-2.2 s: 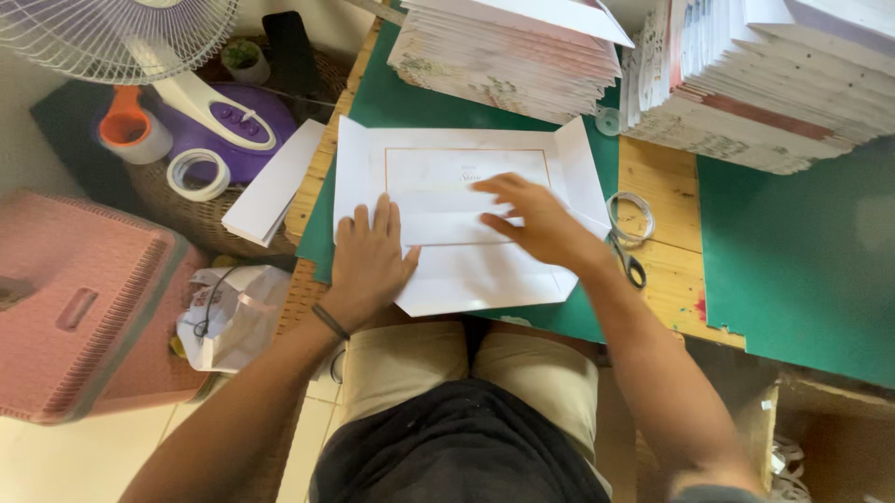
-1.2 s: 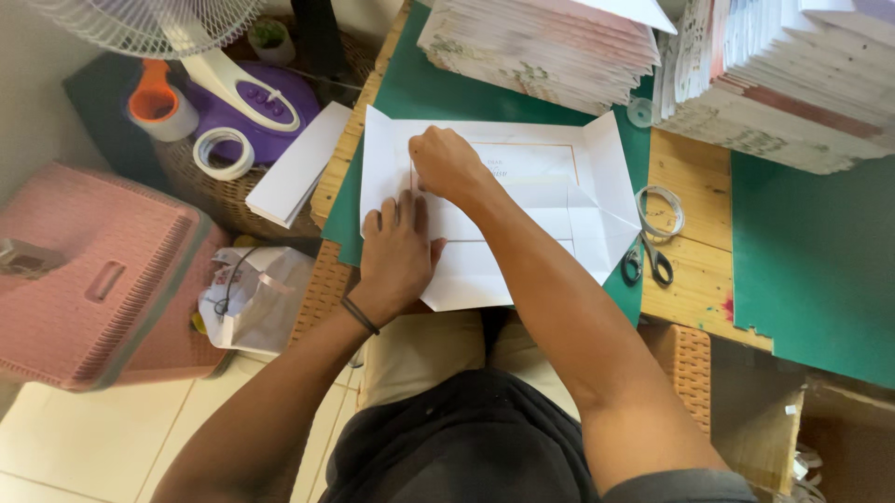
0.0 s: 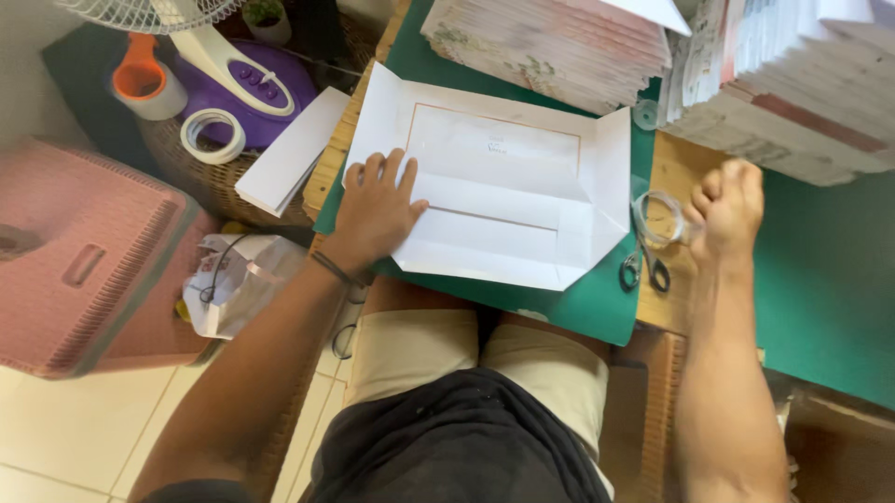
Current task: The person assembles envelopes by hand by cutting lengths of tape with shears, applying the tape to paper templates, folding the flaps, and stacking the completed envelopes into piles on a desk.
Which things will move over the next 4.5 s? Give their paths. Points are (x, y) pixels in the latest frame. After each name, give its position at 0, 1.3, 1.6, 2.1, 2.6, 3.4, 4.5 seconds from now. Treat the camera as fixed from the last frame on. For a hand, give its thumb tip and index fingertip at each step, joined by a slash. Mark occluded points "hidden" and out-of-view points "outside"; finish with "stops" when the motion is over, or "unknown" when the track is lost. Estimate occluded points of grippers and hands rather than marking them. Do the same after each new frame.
white envelope template with gold border: (489, 182) (502, 173) (502, 170) (498, 168) (513, 174) (520, 172) (527, 178)
white rectangular paper strip: (294, 149) (294, 149) (294, 149) (294, 149) (294, 149) (309, 143) (311, 145)
left hand: (425, 204)/(411, 160) (433, 186)/(421, 147) (434, 187)/(423, 146) (428, 185)/(419, 148) (423, 173)/(408, 135) (287, 206)/(267, 191) (279, 217)/(264, 201)
right hand: (718, 153)/(708, 163) (418, 251)/(413, 239) (483, 259)/(474, 249) (771, 311)/(758, 315) (656, 267)/(646, 259) (581, 254)/(577, 253) (579, 260)/(578, 257)

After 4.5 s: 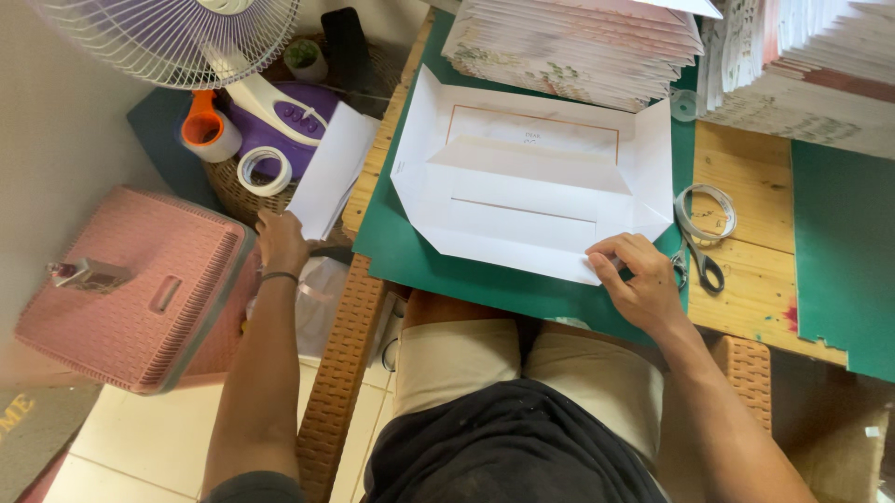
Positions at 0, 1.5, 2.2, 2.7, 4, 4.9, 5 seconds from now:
white rectangular paper strip: (333, 170) (524, 209) (526, 206) (519, 207) (522, 211) hidden hidden
left hand: (309, 240)/(295, 227) (432, 224)/(437, 189) (449, 223)/(452, 191) (521, 249)/(499, 207) (411, 181)/(433, 131) (489, 224)/(473, 161) (502, 220)/(474, 150)
right hand: (593, 256)/(593, 253) (609, 246)/(622, 222) (607, 244)/(621, 234) (595, 231)/(604, 194) (451, 228)/(473, 230) (555, 229)/(574, 203) (553, 202)/(572, 178)

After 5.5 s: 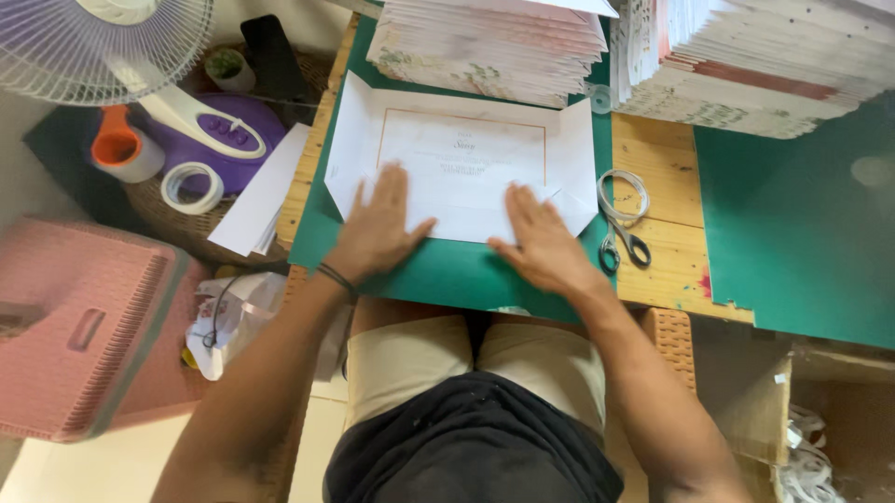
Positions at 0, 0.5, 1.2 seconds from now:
white envelope template with gold border: (461, 165) (479, 211) (780, 286)
left hand: (433, 224)/(404, 171) (447, 251)/(425, 197) (433, 250)/(407, 254)
right hand: (490, 246)/(510, 193) (485, 276)/(504, 245) (681, 232)/(719, 193)

